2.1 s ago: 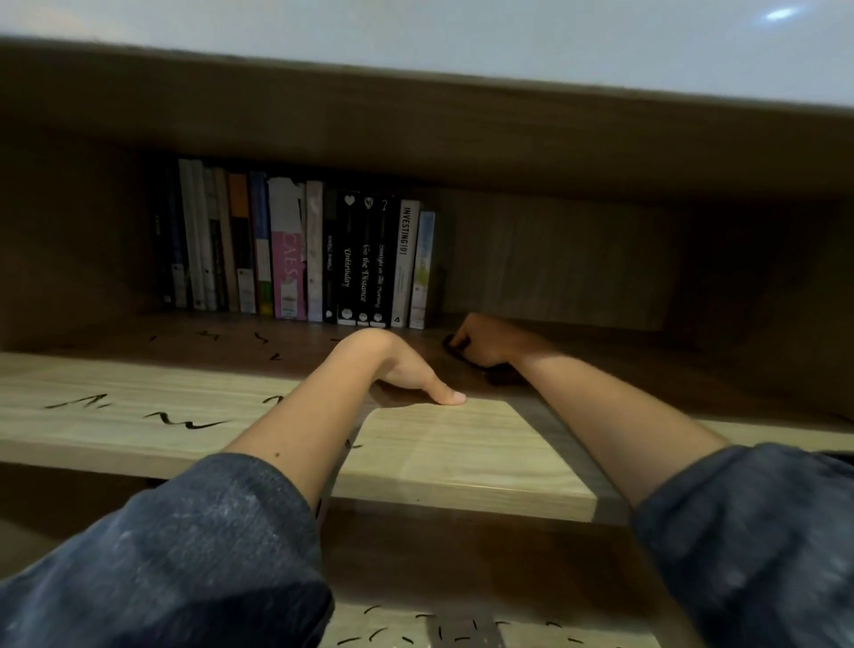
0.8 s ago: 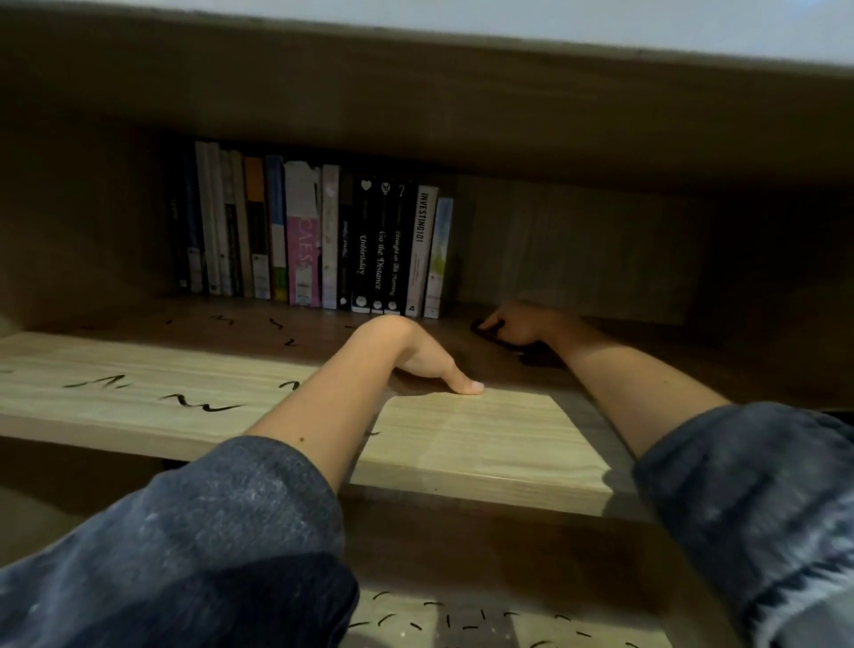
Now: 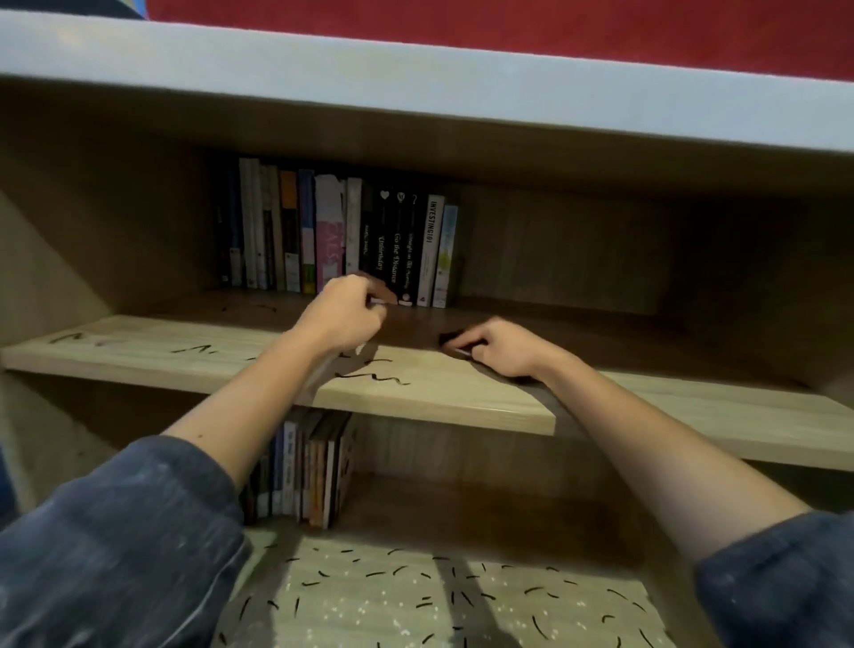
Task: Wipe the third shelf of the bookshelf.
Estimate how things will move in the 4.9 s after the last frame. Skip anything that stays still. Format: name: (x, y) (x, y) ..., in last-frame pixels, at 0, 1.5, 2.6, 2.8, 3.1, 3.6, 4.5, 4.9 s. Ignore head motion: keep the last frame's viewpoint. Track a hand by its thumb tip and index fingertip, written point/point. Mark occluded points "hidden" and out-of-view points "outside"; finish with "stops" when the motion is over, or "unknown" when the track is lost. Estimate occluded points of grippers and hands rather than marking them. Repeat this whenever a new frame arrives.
brown cleaning cloth: (460, 347) (425, 382) (432, 383) (382, 377) (405, 378) (400, 374) (395, 374) (370, 377)
left hand: (386, 299)/(393, 291) (326, 327)/(345, 324) (305, 327)/(324, 327) (307, 331)/(325, 332) (305, 330)/(323, 331) (295, 315)/(316, 312) (295, 323)/(318, 324) (298, 331)/(318, 331)
right hand: (473, 345)/(442, 344) (428, 366)/(403, 371) (436, 354)/(411, 363) (379, 344)/(353, 354) (393, 341)/(371, 357) (384, 340)/(364, 351) (391, 347)/(369, 354) (376, 362)/(361, 358)

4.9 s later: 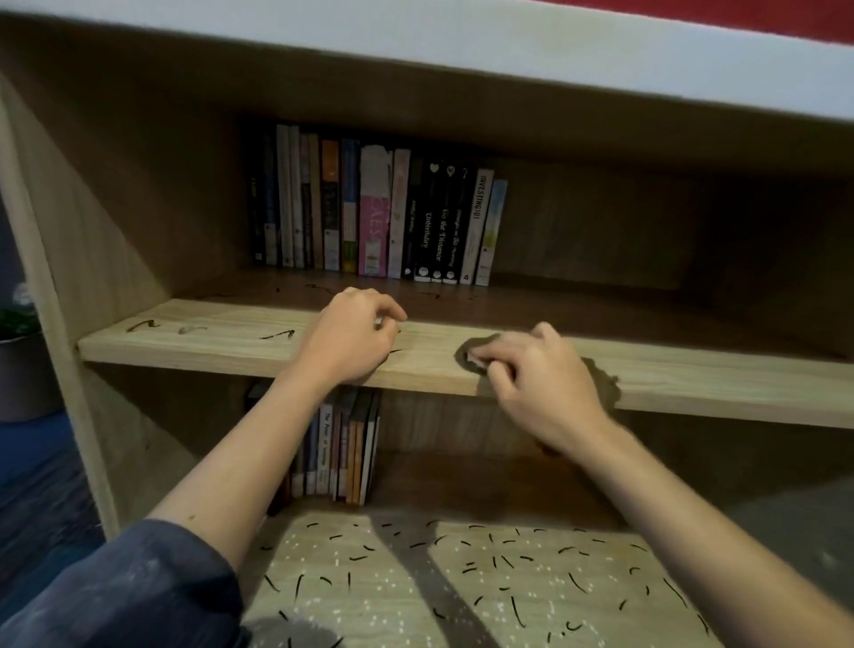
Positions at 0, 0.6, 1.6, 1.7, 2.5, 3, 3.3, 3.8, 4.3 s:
brown cleaning cloth: (483, 357) (517, 357) (513, 308) (495, 309) (448, 301) (427, 295) (449, 320) (497, 338) (489, 322)
left hand: (393, 311)/(408, 310) (392, 309)/(409, 309) (460, 319)/(427, 297) (454, 318)/(423, 297) (455, 322)/(426, 298) (439, 324)/(415, 297) (433, 314)/(416, 295) (407, 303)/(425, 302) (407, 296)/(419, 296)
right hand: (493, 342)/(469, 338) (497, 311)/(470, 308) (502, 290)/(499, 302) (479, 285)/(473, 294) (463, 295)/(442, 291) (439, 290)/(411, 289) (464, 317)/(432, 315) (502, 316)/(471, 319) (491, 270)/(473, 256)

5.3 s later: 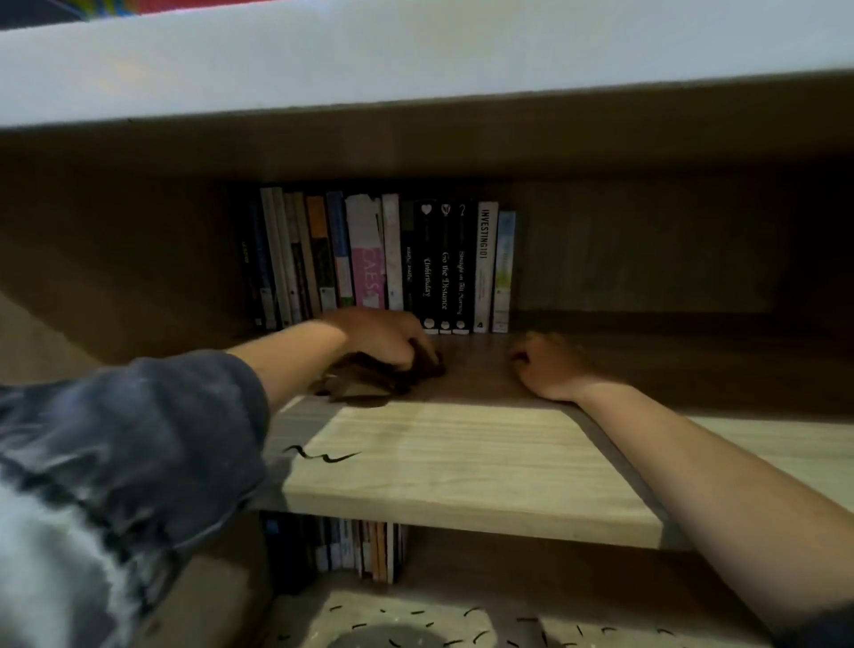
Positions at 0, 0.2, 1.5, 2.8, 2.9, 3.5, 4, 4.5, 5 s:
brown cleaning cloth: (378, 374) (397, 373) (364, 462) (455, 445) (419, 454) (433, 465) (399, 452) (311, 461) (334, 470)
left hand: (398, 363)/(440, 366) (426, 361)/(440, 360) (355, 447)/(431, 421) (334, 401)/(351, 363) (299, 395)/(323, 379) (255, 394)/(293, 381) (238, 389)/(276, 381) (248, 395)/(283, 388) (273, 415)/(306, 406)
right hand: (513, 358)/(508, 362) (514, 362)/(512, 374) (504, 438)/(477, 430) (497, 368)/(481, 357) (370, 398)/(399, 394) (406, 445)/(372, 453) (375, 425)/(350, 423) (307, 446)/(271, 450) (333, 437)/(275, 441)

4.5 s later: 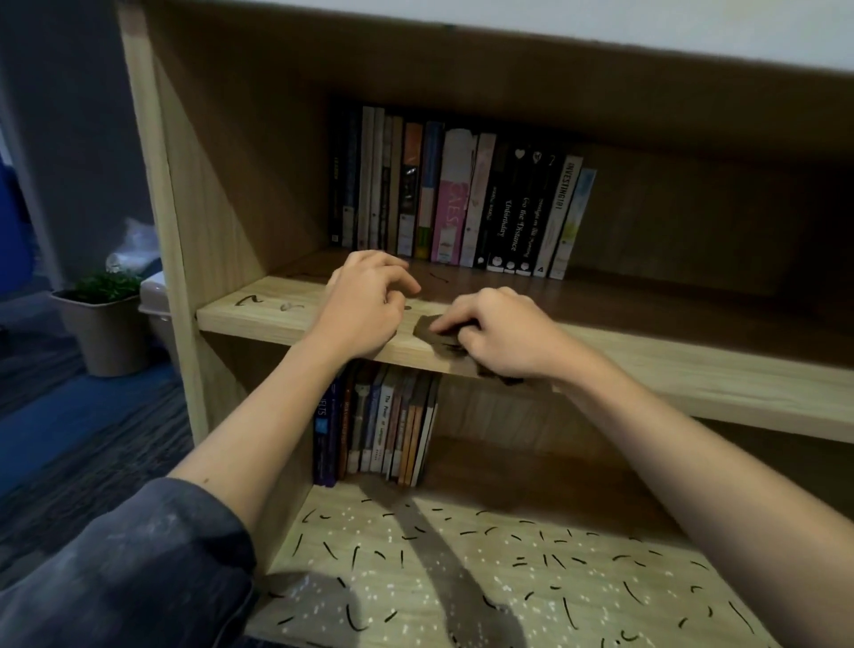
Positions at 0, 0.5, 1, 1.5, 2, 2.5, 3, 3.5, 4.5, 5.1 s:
brown cleaning cloth: (451, 341) (498, 340) (473, 326) (472, 290) (480, 310) (442, 281) (442, 276) (437, 323) (413, 330) (369, 314)
left hand: (396, 283)/(421, 283) (417, 302)/(441, 300) (410, 293)/(427, 288) (434, 304)/(398, 294) (431, 307)/(398, 293) (433, 299)/(400, 289) (432, 301)/(395, 291) (351, 257)/(369, 253) (347, 309)/(362, 299) (357, 327)/(362, 296)
right hand: (460, 325)/(422, 327) (508, 312)/(464, 309) (494, 317)/(457, 318) (473, 286)/(466, 293) (491, 299)/(467, 298) (456, 279)/(427, 279) (452, 273)/(427, 271) (454, 318)/(417, 312) (427, 311)/(385, 323) (381, 302)/(345, 305)

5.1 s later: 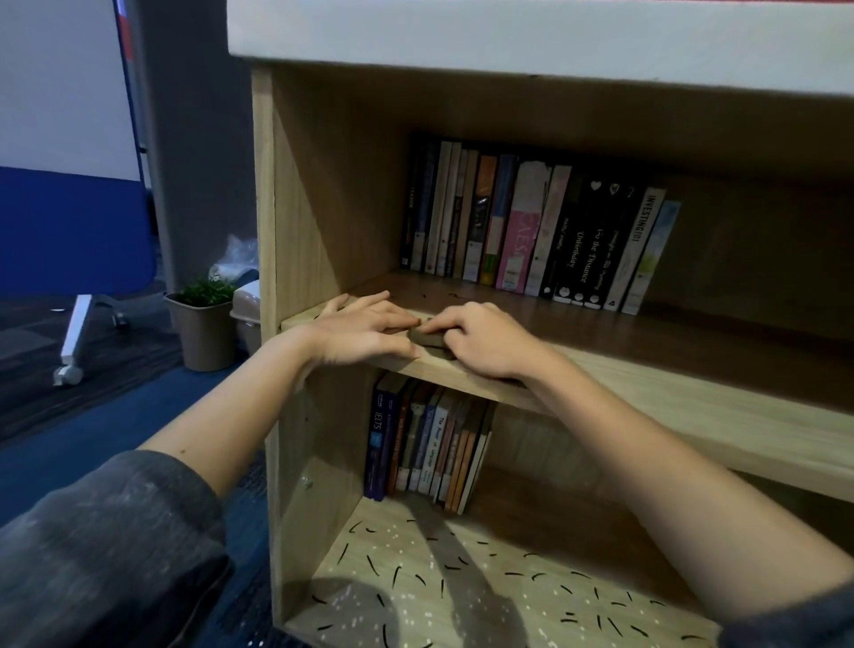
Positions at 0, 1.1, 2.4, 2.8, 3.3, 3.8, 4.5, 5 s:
brown cleaning cloth: (432, 338) (530, 346) (389, 319) (396, 319) (354, 314) (333, 320) (323, 323) (337, 354)
left hand: (421, 350)/(427, 320) (393, 309)/(423, 310) (299, 309)/(318, 255) (299, 311)/(320, 255) (284, 305)/(269, 233) stops
right hand: (445, 327)/(410, 328) (507, 302)/(473, 308) (392, 298)/(377, 305) (401, 304)/(382, 309) (362, 301)/(338, 304) (348, 311)/(317, 316) (337, 312)/(305, 318) (341, 322)/(307, 339)

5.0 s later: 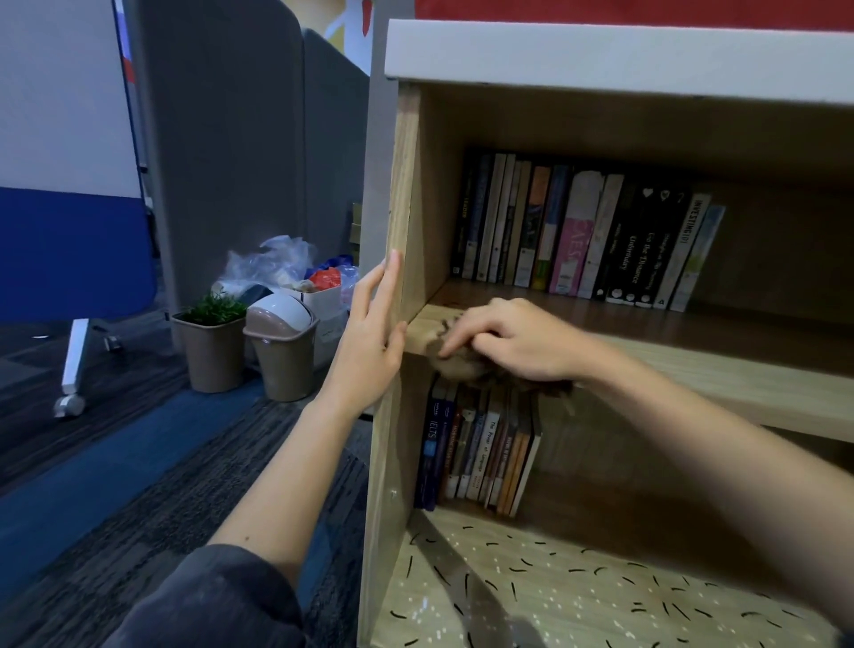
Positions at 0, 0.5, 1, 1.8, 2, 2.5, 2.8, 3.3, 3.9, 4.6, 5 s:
brown cleaning cloth: (470, 362) (443, 356) (425, 318) (474, 359) (487, 324) (520, 344) (488, 330) (491, 304) (500, 303) (539, 333) (539, 312)
left hand: (398, 324)/(391, 250) (398, 323)/(388, 251) (402, 322)/(391, 247) (399, 325)/(387, 248) (397, 323)/(393, 255) (541, 312)/(505, 309) (510, 312)/(498, 310) (501, 297)/(483, 297) (490, 297)/(509, 302) (551, 329)/(547, 330) (569, 283)/(582, 278)
right hand: (471, 331)/(436, 350) (430, 333)/(411, 332) (426, 309)/(415, 298) (471, 333)/(445, 333) (485, 279)/(469, 262) (570, 323)/(562, 323) (571, 322)/(558, 316) (571, 324)/(557, 318) (570, 321)/(557, 320) (607, 334)/(581, 331) (611, 334)/(585, 334)

